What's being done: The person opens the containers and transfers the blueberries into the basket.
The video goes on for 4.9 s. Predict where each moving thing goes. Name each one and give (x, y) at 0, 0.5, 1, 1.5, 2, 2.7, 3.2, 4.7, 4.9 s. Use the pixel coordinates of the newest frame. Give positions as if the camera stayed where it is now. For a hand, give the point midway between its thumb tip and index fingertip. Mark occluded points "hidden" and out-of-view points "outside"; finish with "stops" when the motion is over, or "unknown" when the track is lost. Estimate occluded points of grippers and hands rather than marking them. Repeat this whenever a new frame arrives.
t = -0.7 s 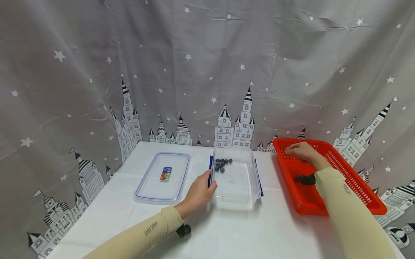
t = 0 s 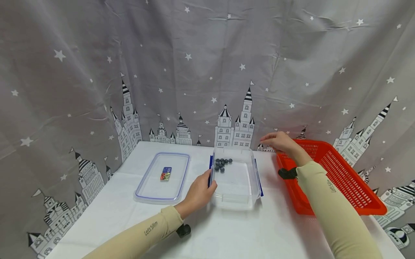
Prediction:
right hand: (253, 143) (236, 146) (225, 150) (219, 156) (217, 160) (217, 166) stops

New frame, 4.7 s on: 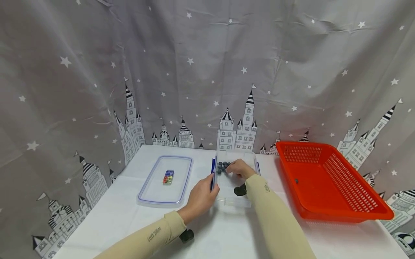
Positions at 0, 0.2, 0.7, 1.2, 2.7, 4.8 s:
blueberry: (226, 171) (227, 169) (228, 162) (235, 153) (288, 148) (306, 181)
right hand: (220, 172) (220, 170) (221, 161) (228, 153) (280, 148) (301, 178)

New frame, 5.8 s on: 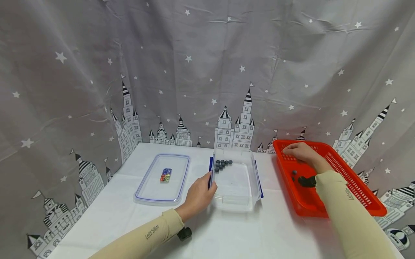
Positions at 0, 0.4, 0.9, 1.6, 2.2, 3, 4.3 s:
right hand: (274, 151) (261, 149) (242, 149) (222, 155) (215, 162) (212, 170) (210, 173)

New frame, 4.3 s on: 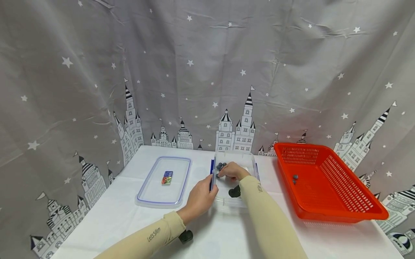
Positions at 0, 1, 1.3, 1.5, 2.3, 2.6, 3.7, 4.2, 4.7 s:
blueberry: (218, 175) (223, 166) (228, 160) (233, 158) (256, 146) (269, 146) (297, 162) (301, 172) (304, 176)
right hand: (211, 175) (216, 165) (222, 160) (226, 157) (249, 147) (260, 146) (287, 163) (297, 172) (300, 176)

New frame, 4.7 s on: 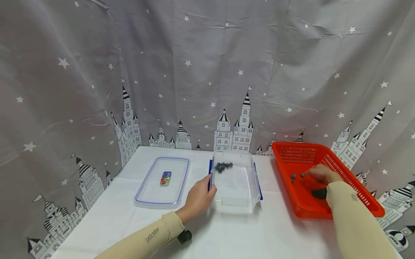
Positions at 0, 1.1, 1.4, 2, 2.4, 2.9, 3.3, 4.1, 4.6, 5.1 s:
blueberry: (302, 175) (301, 181) stops
right hand: (298, 175) (273, 150) (263, 147) (244, 148) (233, 152) (226, 155) (223, 158) (227, 162) stops

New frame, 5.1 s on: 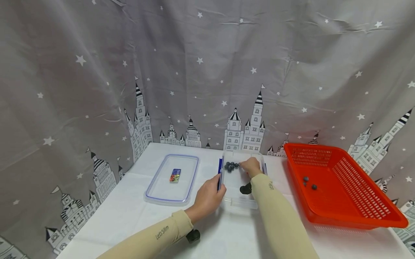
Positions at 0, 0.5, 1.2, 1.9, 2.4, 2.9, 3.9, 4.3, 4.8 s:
blueberry: (240, 165) (239, 165) (239, 165) (242, 154) (251, 149) (266, 145) (302, 155) (311, 167) (317, 181)
right hand: (236, 165) (236, 164) (234, 164) (235, 155) (244, 150) (258, 146) (296, 158) (306, 169) (313, 181)

